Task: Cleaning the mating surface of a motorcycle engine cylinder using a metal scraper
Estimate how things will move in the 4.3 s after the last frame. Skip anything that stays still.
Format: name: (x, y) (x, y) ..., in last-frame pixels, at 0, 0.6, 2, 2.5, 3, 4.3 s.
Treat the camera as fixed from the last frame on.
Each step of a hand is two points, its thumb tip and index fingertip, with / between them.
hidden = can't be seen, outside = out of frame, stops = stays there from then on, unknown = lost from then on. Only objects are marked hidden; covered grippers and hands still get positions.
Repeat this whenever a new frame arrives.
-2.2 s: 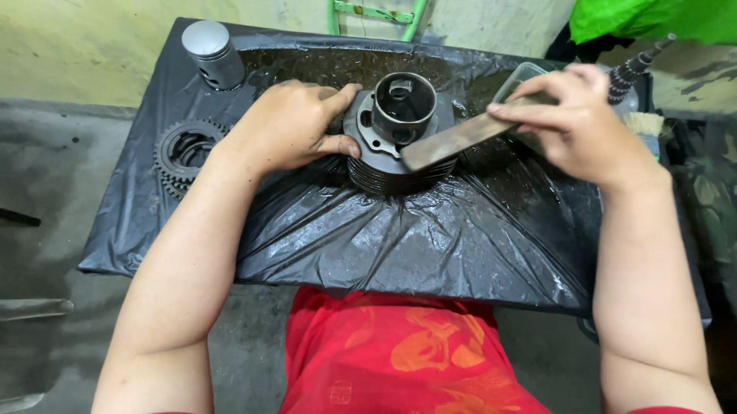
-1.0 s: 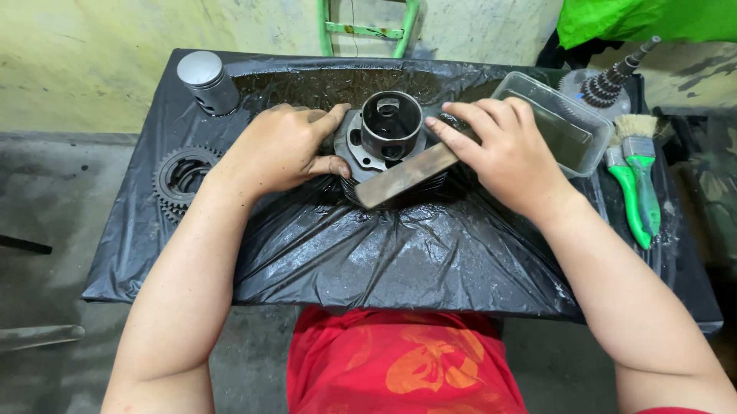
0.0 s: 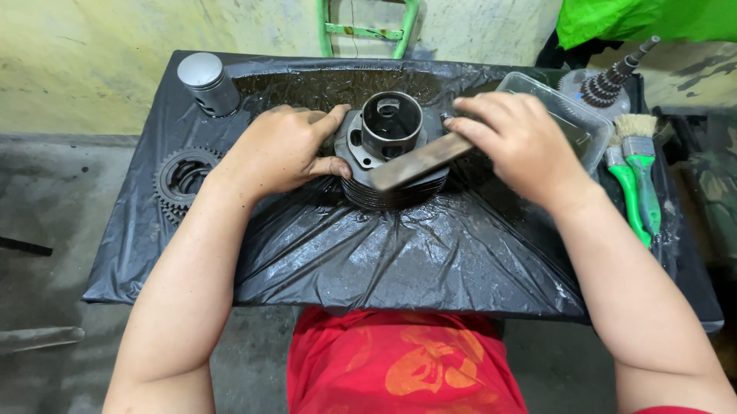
long flat brown-grey scraper bar: (444, 149) (463, 140) stops
right hand: (479, 128)/(454, 120) (491, 124)/(466, 105) (492, 118)/(469, 92) (488, 119)/(466, 97) (492, 116)/(466, 96) (513, 121)/(465, 99)

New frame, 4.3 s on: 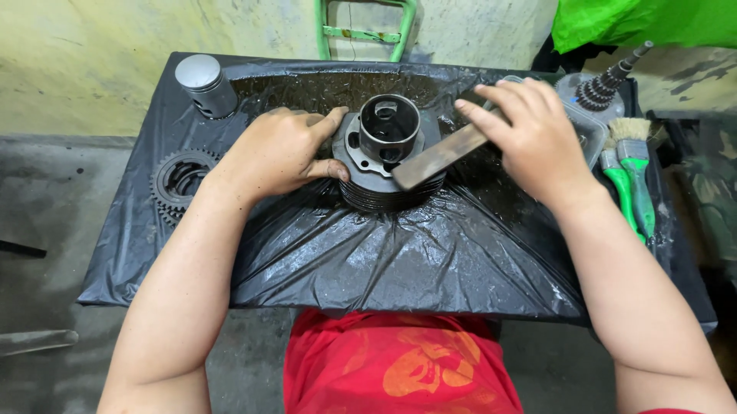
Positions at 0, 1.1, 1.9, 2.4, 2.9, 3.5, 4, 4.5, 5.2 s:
long flat brown-grey scraper bar: (464, 141) (437, 159) (463, 140) (461, 142) (458, 144) (426, 166) (438, 157) (435, 156) (464, 144)
right hand: (511, 124)/(463, 101) (473, 145)/(435, 118) (509, 141)/(462, 101) (485, 126)/(457, 105) (486, 129)/(453, 106) (451, 150)/(421, 126) (462, 142)/(432, 119) (463, 140)/(433, 118) (489, 122)/(461, 104)

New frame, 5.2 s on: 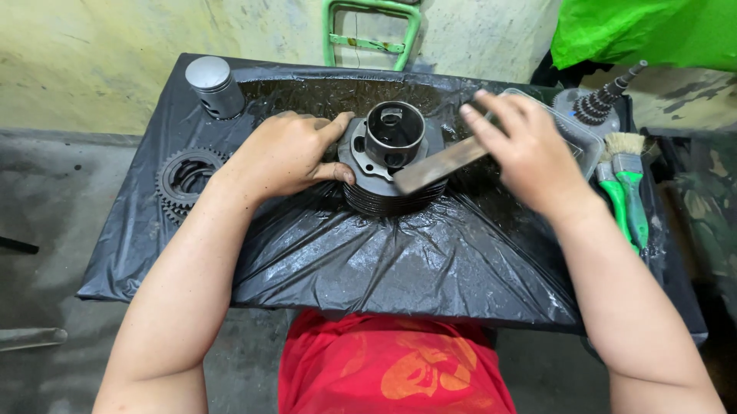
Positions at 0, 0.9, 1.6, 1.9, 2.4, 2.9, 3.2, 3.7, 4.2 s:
long flat brown-grey scraper bar: (466, 152) (476, 151) (440, 167) (469, 149) (460, 154) (454, 158) (468, 149) (469, 147) (476, 146)
right hand: (491, 131)/(464, 113) (499, 125)/(469, 113) (471, 149)/(436, 132) (491, 133)/(462, 111) (476, 139)/(454, 118) (481, 144)/(450, 121) (494, 130)/(470, 107) (497, 131)/(473, 105) (506, 125)/(480, 102)

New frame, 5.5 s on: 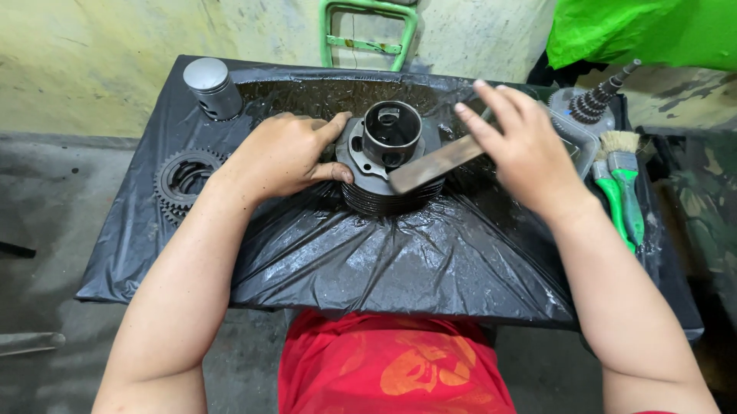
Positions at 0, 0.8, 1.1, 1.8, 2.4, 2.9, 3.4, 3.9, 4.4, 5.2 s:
long flat brown-grey scraper bar: (462, 151) (427, 177) (461, 152) (437, 170) (471, 143) (472, 144) (473, 143) (466, 148) stops
right hand: (490, 126)/(463, 107) (451, 147)/(429, 126) (480, 131)/(459, 110) (462, 144)/(438, 118) (498, 128)/(471, 100) (496, 127)/(468, 102) (492, 129)/(466, 101) (493, 132)/(465, 103) (479, 136)/(457, 113) (487, 134)/(462, 108)

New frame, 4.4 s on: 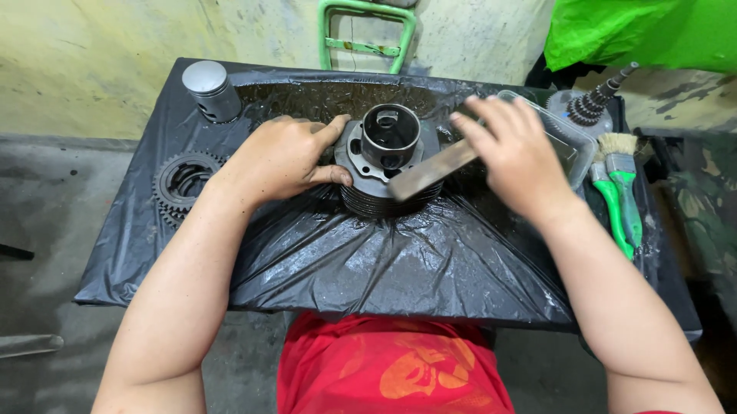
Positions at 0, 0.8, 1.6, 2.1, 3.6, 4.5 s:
long flat brown-grey scraper bar: (458, 154) (463, 152) (433, 172) (436, 170) (453, 174) (436, 182)
right hand: (478, 138)/(455, 115) (485, 136)/(461, 110) (461, 149)/(431, 126) (463, 147)/(437, 122) (465, 232)/(463, 186) (425, 217)/(435, 190)

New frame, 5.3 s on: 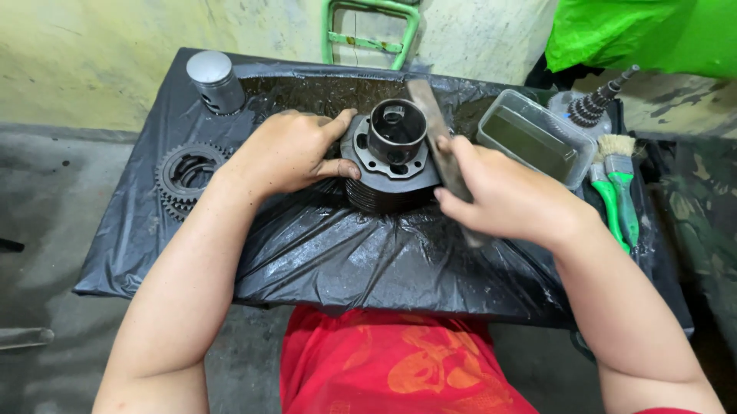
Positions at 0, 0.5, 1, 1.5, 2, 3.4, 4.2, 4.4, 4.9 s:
long flat brown-grey scraper bar: (446, 161) (451, 161) (514, 168) (450, 162) (453, 152) (464, 139) (450, 150) (447, 151) (437, 156)
right hand: (438, 199)/(445, 160) (451, 200)/(444, 152) (547, 199)/(513, 163) (482, 175)/(460, 146) (482, 156)/(465, 132) (492, 127)/(484, 106) (476, 143)/(473, 116) (467, 148)/(466, 118) (459, 151)/(454, 124)

